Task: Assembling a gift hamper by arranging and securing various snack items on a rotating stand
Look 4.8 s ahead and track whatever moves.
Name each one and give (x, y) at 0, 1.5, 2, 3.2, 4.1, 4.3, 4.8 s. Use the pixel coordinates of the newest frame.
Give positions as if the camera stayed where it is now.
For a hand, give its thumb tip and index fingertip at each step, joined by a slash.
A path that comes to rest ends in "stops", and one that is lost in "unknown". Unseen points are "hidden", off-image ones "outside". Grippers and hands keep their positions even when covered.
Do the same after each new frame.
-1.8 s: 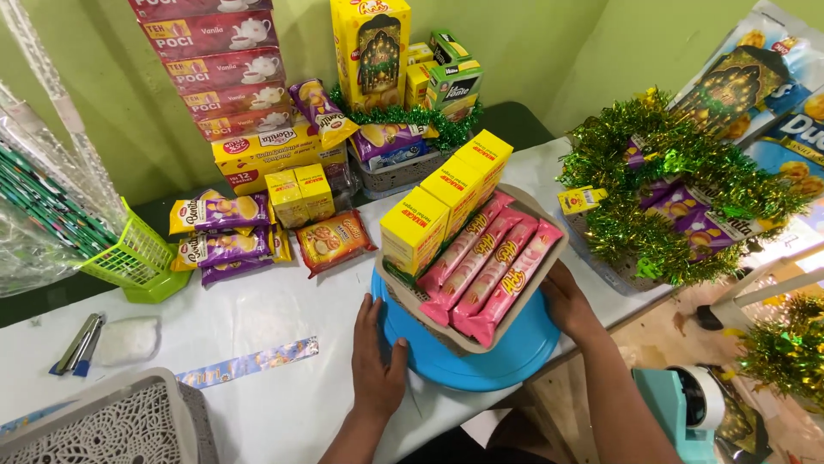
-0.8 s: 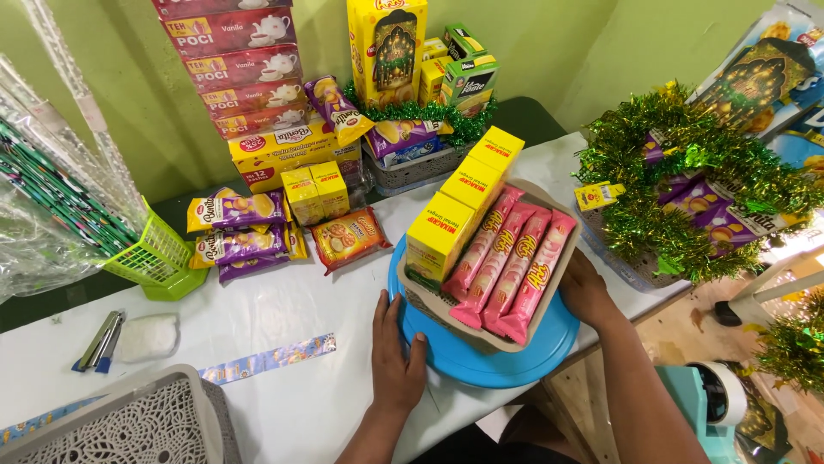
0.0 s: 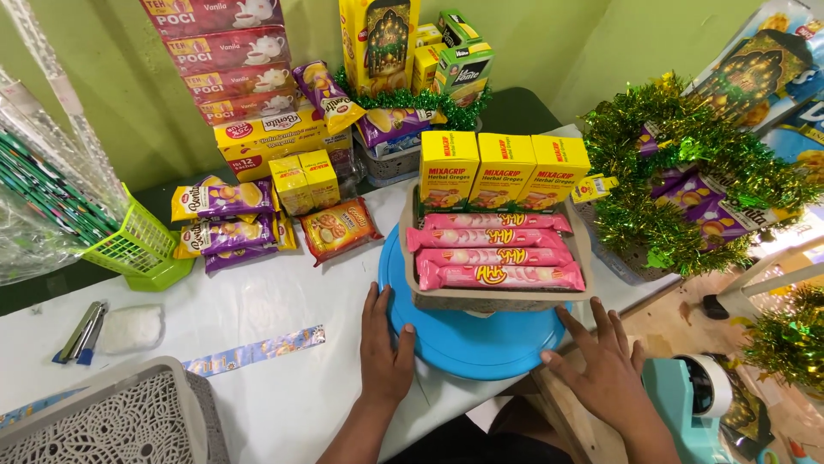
basket of yellow boxes and pink snacks: (497, 245) (515, 264) (511, 263) (526, 255) stops
orange peanut biscuit packet: (339, 229) (339, 229) (339, 229) (339, 229) (355, 250) (353, 258) (331, 265)
left hand: (407, 324)/(386, 287) (405, 325)/(384, 288) (401, 324)/(380, 289) (335, 277)/(318, 245) (363, 261)/(325, 251) (371, 267)/(311, 244) (341, 269)/(309, 256)
right hand: (545, 356)/(559, 309) outside/(407, 395) (425, 460)/(415, 394) (562, 331)/(568, 290) (579, 321)/(581, 301) (579, 322)/(581, 301) (572, 332)/(567, 320)

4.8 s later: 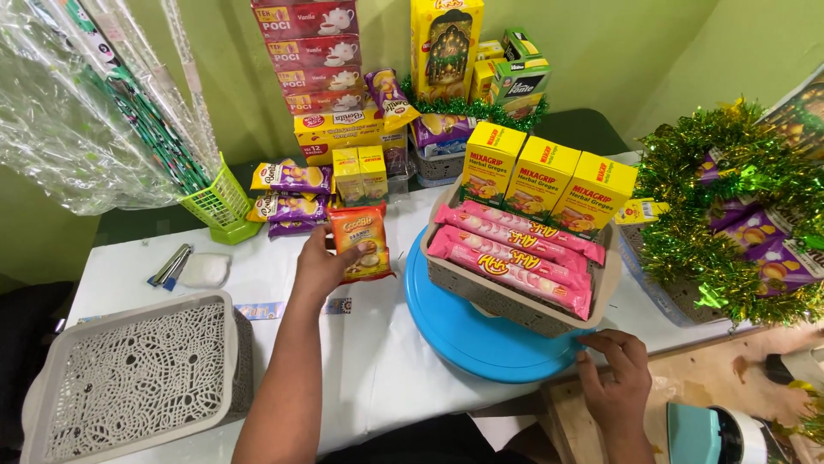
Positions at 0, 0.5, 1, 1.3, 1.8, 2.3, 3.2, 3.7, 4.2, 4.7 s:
orange peanut biscuit packet: (362, 244) (372, 209) (479, 177) (484, 187) (476, 190) (489, 190) (493, 176) stops
left hand: (366, 244)/(344, 231) (374, 222)/(352, 187) (478, 190)/(451, 157) (482, 198)/(453, 153) (474, 208)/(439, 155) (519, 205)/(511, 145) (458, 201)/(419, 145) (413, 279)/(404, 251) stops
right hand: (585, 353)/(582, 339) (585, 343)/(593, 312) (584, 343)/(593, 312) (583, 343)/(592, 311) (584, 342)/(591, 311) (583, 342)/(592, 312) (584, 342)/(591, 313) (585, 346)/(588, 325) (580, 352)/(571, 346) (590, 348)/(591, 327)

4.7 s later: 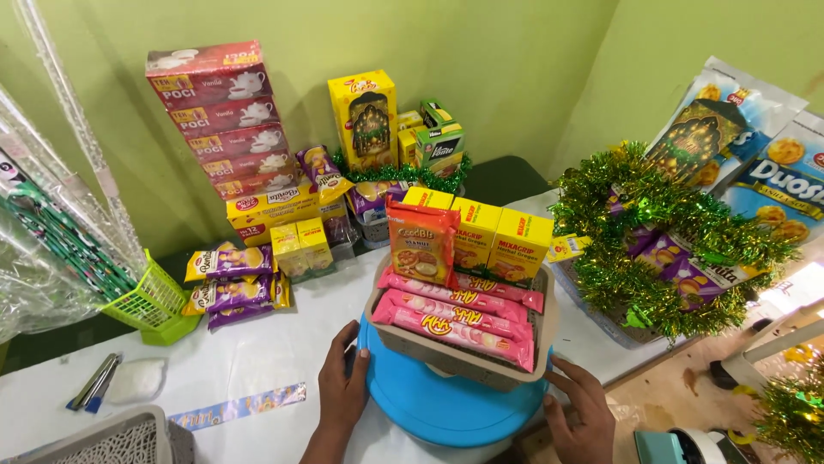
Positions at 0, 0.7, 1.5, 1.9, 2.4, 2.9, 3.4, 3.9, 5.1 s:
blue round turntable: (453, 371) (447, 369) (448, 364) (447, 358) (444, 349) (444, 352) (446, 356) stops
left hand: (363, 349)/(353, 322) (362, 344)/(353, 317) (369, 348)/(356, 318) (369, 349)/(356, 318) (368, 348)/(355, 317) (368, 349)/(354, 317) (362, 350)/(354, 321) (359, 349)/(358, 320) (366, 376)/(377, 376)
right hand: (549, 394)/(546, 372) (530, 387)/(539, 352) (500, 424)/(524, 384) outside/(465, 416) (396, 455)/(404, 429) (399, 451)/(407, 430) (471, 448)/(481, 430) (517, 411)/(530, 395) (488, 432)/(497, 404)

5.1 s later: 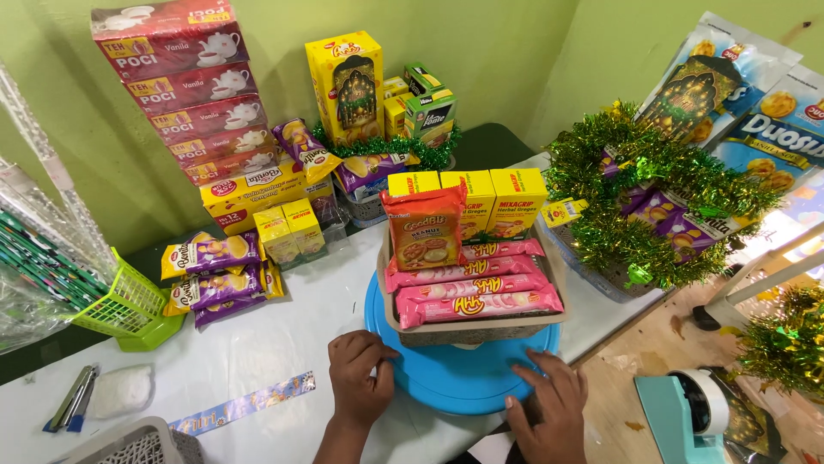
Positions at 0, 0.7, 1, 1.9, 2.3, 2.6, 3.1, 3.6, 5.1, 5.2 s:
basket of yellow boxes and pink snacks: (472, 276) (469, 273) (462, 276) (461, 282) (463, 286) (461, 288) (460, 289) (465, 280) stops
left hand: (382, 359)/(394, 357) (375, 360)/(391, 345) (363, 355)/(378, 342) (377, 340)/(375, 312) (375, 341)/(375, 314) (377, 341)/(379, 316) (375, 342)/(377, 316) (376, 343)/(377, 314) (363, 339)/(354, 305) (363, 340)/(354, 306)
right hand: (510, 397)/(516, 370) (482, 418)/(481, 401) (509, 401)/(510, 387) (517, 398)/(515, 367) (532, 363)/(536, 329) (547, 336)/(541, 319) (547, 343)/(543, 319) (519, 391)/(521, 362) (373, 442)/(371, 373) (373, 441)/(371, 374)

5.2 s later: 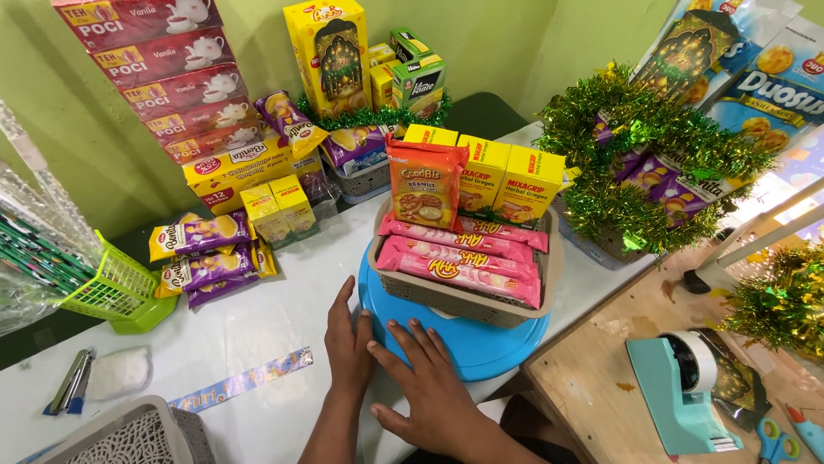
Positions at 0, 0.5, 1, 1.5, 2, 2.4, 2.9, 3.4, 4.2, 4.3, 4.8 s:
piece of clear tape: hidden hidden hidden hidden hidden hidden (750, 459) (733, 457) (682, 435) (635, 422) (507, 370)
left hand: (361, 312)/(351, 279) (370, 315)/(366, 284) (375, 329)/(374, 314) (614, 434)/(632, 409) (672, 447)/(713, 424) (668, 446)/(710, 419) (666, 449)/(708, 419) (663, 451)/(708, 419) (690, 450)/(686, 417) (643, 430)/(637, 421) (503, 368)/(504, 372)
right hand: (374, 408)/(370, 344) (414, 408)/(406, 361) (689, 383)/(670, 364) (727, 412)/(719, 411) (720, 420)/(715, 427) (727, 415)/(727, 434) outside (729, 456)/outside (671, 452)/(674, 451) (628, 435)/(633, 434) (544, 416)/(566, 353)

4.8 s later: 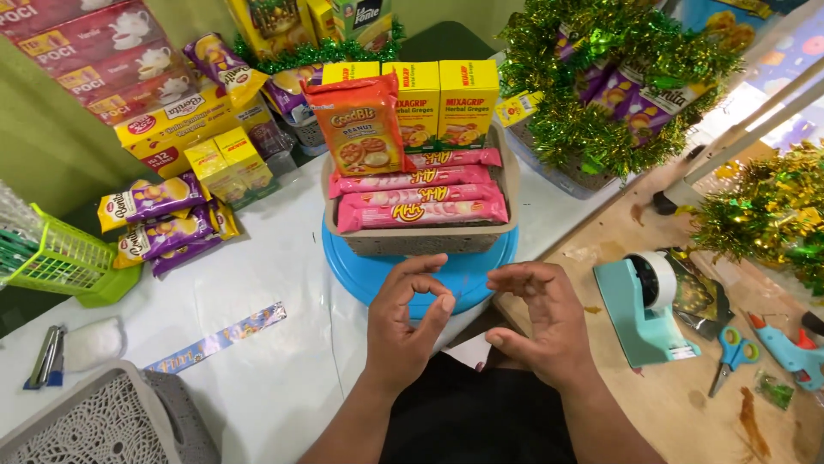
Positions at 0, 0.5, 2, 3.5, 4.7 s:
blue round turntable: (420, 245) (420, 245) (420, 237) (404, 237) (404, 237)
basket of yellow boxes and pink snacks: (421, 178) (421, 178) (407, 189) (397, 190) (397, 190)
orange peanut biscuit packet: (360, 126) (360, 126) (360, 126) (360, 126) (408, 179)
piece of clear tape: (451, 296) (445, 299) (503, 281) (388, 246) (384, 249)
left hand: (447, 295)/(449, 299) (431, 304)/(432, 304) (481, 353)/(466, 306) (380, 244)/(331, 239) (377, 244)/(330, 236)
right hand: (489, 336)/(513, 275) (457, 301)/(470, 271) (508, 290)/(527, 268) (395, 253)/(417, 248) (384, 263)/(426, 213)

